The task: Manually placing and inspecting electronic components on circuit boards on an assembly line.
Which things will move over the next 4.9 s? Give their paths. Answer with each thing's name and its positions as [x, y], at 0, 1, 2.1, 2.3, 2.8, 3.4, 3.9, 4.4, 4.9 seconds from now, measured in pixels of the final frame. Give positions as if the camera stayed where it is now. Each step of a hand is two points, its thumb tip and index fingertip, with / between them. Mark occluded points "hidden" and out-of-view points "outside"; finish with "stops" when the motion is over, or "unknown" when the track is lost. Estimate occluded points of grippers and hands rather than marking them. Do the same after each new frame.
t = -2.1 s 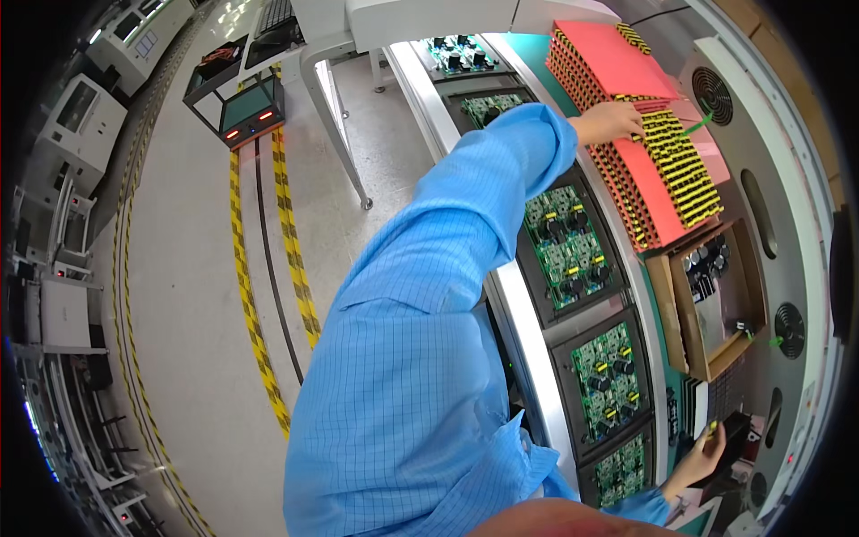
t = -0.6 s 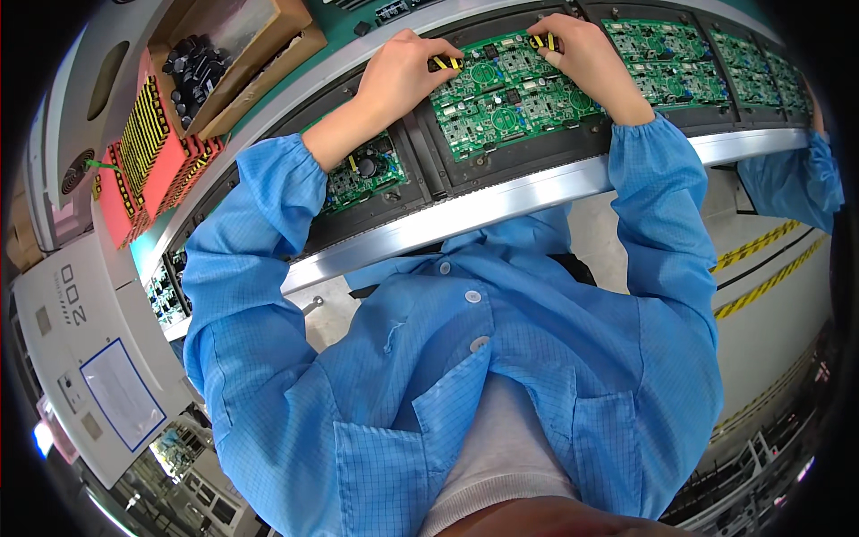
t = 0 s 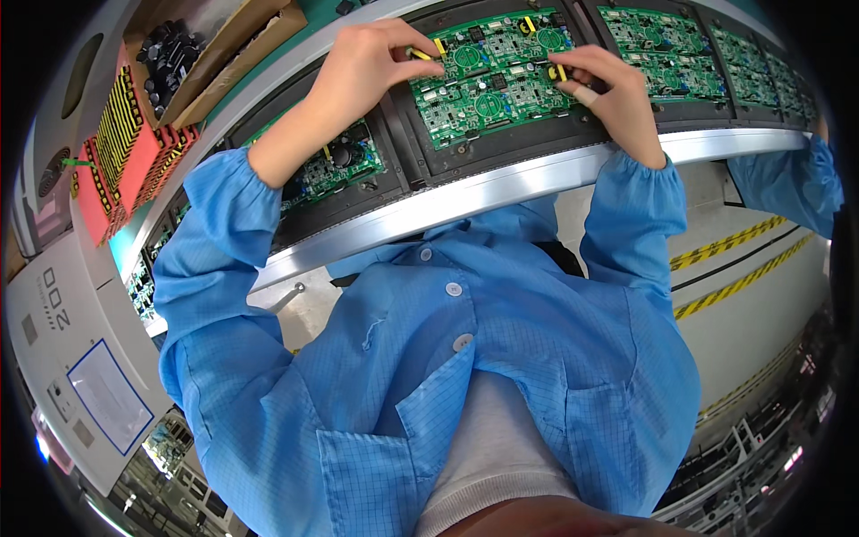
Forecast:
small yellow and black transformer: [419, 55] [465, 97] stops
black cylindrical capacitor: hidden hidden hidden hidden [219, 132] [451, 52] [472, 48] stops
black cylindrical capacitor: hidden hidden hidden hidden hidden outside [563, 32] stops
left hand: [430, 66]/[426, 47] [459, 105]/[471, 92] [193, 81]/[191, 61] [200, 87]/[199, 61] [237, 135]/[230, 108] [456, 63]/[471, 38] [464, 61]/[488, 40] [396, 30]/[424, 12] [208, 18]/outside
right hand: [564, 84]/[554, 57] [564, 85]/[556, 63] [570, 59]/[557, 34] outside [206, 33]/[182, 47] outside [563, 39]/[558, 17] [552, 37]/[568, 21] [552, 36]/[569, 21]

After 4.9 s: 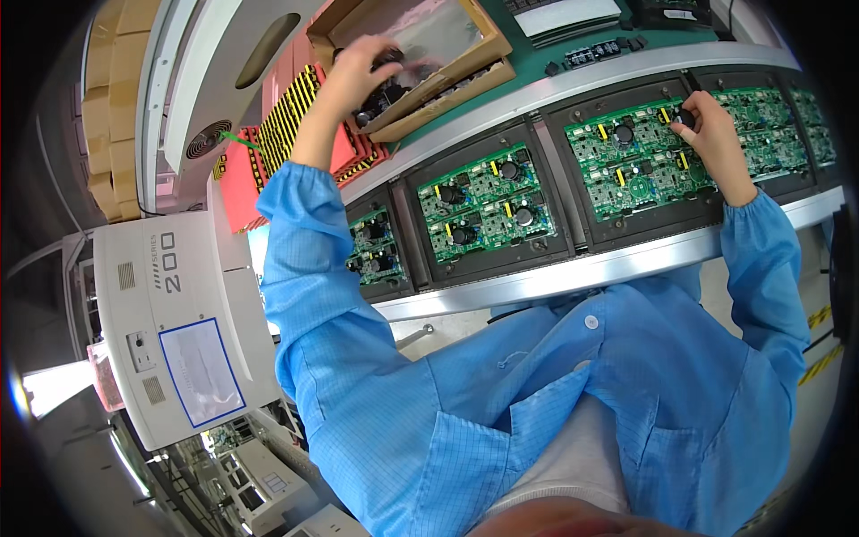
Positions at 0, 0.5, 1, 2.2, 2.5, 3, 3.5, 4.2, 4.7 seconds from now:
black cylindrical capacitor: hidden hidden [586, 170] [634, 188] stops
black cylindrical capacitor: hidden [367, 59] [629, 159] [700, 169] stops
left hand: [394, 64]/[395, 42] [370, 69]/[368, 51] [607, 174]/[614, 136] [634, 199]/[645, 174] [637, 192]/[647, 168] [641, 195]/[645, 176] [650, 178]/[653, 158] stops
right hand: [677, 121]/[689, 108] [694, 106]/[703, 94] [622, 174]/[624, 132] [700, 176]/[700, 152] [724, 129]/[722, 107] outside outside [770, 147]/[771, 137] [771, 153]/[771, 141]

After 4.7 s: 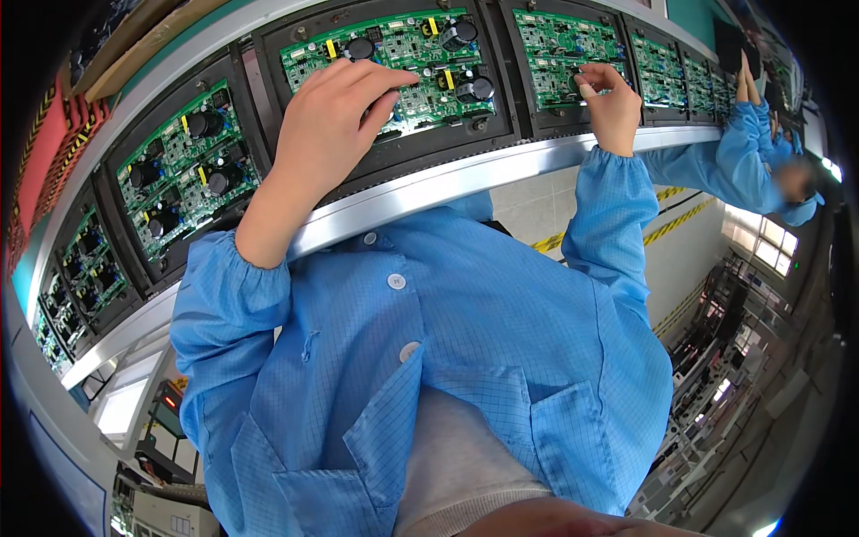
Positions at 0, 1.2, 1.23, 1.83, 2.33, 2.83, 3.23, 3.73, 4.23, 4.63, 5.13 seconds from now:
left hand: [393, 97]/[406, 81] [383, 59]/[395, 46] [377, 55]/[388, 42] [355, 35]/[366, 23] [386, 53]/[396, 41] [390, 51]/[404, 40] [397, 52]/[409, 42] [404, 51]/[417, 41] [414, 53]/[426, 44] [424, 58]/[435, 53] [420, 52]/[430, 47]
right hand: [579, 80]/[583, 69] outside outside outside [629, 61]/[629, 53] [618, 80]/[621, 72] [617, 81]/[621, 73] [617, 80]/[621, 72] [614, 78]/[619, 75] [623, 54]/[629, 47] outside

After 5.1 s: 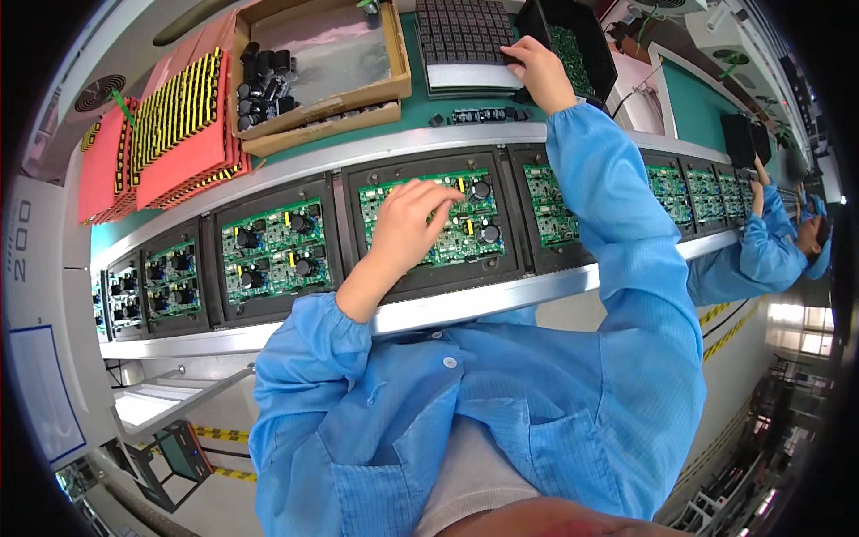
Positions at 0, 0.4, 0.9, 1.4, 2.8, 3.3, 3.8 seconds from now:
small black box-shaped component: [511, 56] [564, 94] [578, 171] [594, 180] [585, 207] [584, 208] [591, 183]
left hand: [447, 204]/[454, 200] [453, 202]/[459, 200] [459, 205]/[465, 200] [464, 203]/[468, 200] [474, 203]/[480, 198] [478, 203]/[484, 198] [486, 204]/[491, 199]
right hand: [509, 65]/[501, 48] [568, 99]/[566, 82] [583, 175]/[577, 162] [595, 187]/[591, 172] [591, 211]/[583, 197] [589, 213]/[584, 198] [593, 184]/[589, 173]

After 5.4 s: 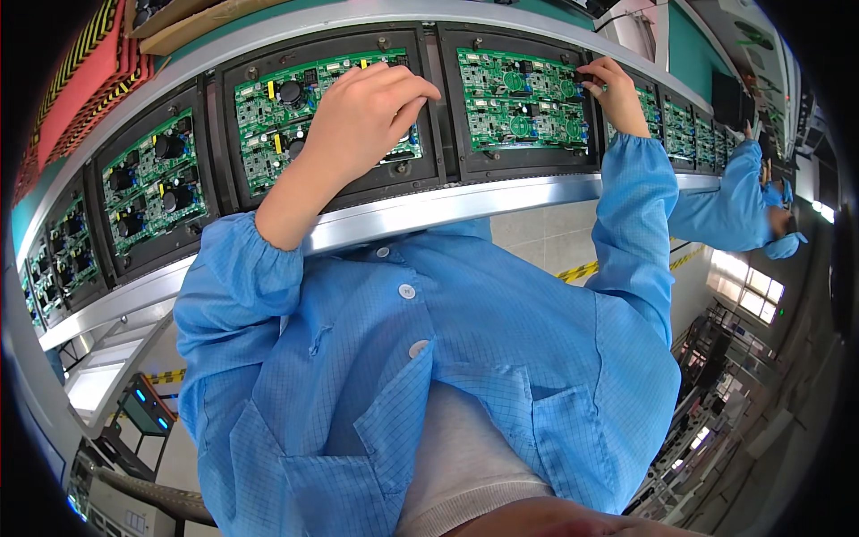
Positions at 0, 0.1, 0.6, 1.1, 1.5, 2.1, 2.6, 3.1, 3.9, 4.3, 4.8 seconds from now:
small yellow and black transformer: hidden hidden hidden hidden hidden hidden hidden [384, 13] [455, 63] [469, 63] [474, 64]
small yellow and black transformer: hidden hidden hidden hidden hidden hidden hidden hidden hidden [435, 64] [462, 99]
small yellow and black transformer: hidden hidden hidden hidden hidden hidden hidden outside [537, 67] [531, 68] [545, 73]
left hand: [419, 101]/[428, 96] [418, 102]/[427, 97] [426, 110]/[433, 104] [443, 128]/[449, 123] [87, 101]/[82, 89] unknown
right hand: [584, 82]/[581, 66] [591, 89]/[589, 72] [585, 118]/[584, 106] [586, 115]/[586, 104] [591, 56]/[590, 48] unknown

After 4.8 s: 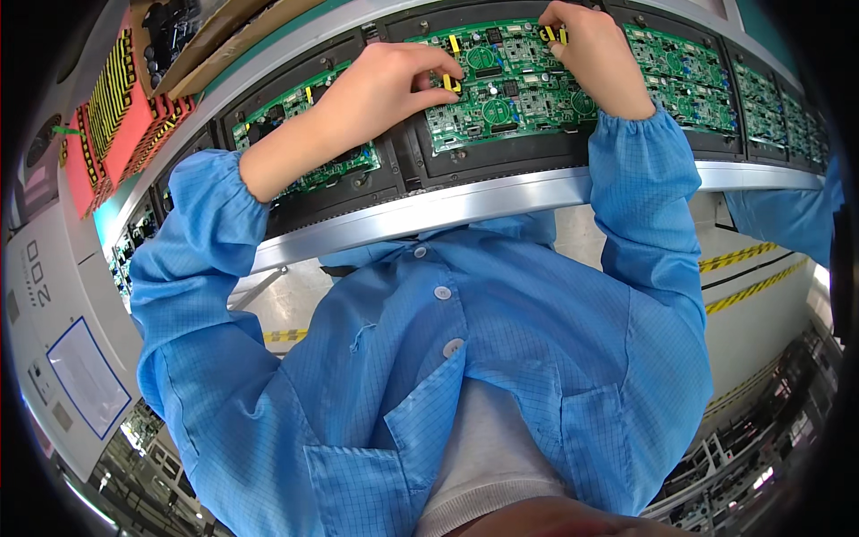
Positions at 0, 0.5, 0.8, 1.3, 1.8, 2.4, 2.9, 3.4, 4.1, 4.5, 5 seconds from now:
small yellow and black transformer: [448, 83] [470, 98] [474, 101] [449, 110] stops
small yellow and black transformer: [561, 35] [565, 37] [575, 69] [563, 86] [565, 89] hidden hidden hidden [551, 96] stops
black cylindrical capacitor: hidden hidden hidden hidden hidden hidden hidden outside [429, 42] [461, 61] [471, 56]
black cylindrical capacitor: hidden hidden hidden hidden hidden hidden outside outside [573, 42] [576, 50] [573, 53]
left hand: [447, 99]/[451, 77] [468, 111]/[474, 92] [469, 109]/[477, 93] [339, 115]/[352, 100] [286, 165]/[289, 152] [185, 34]/[186, 24] [202, 11]/[207, 4] [218, 8]/outside [427, 62]/[441, 35] [462, 75]/[483, 47] [464, 69]/[485, 46]
right hand: [562, 37]/[555, 23] [566, 33]/[561, 24] [577, 84]/[568, 55] [572, 98]/[567, 72] [577, 97]/[574, 73] outside outside outside [577, 49]/[566, 20] [578, 56]/[573, 27] [571, 63]/[556, 43]

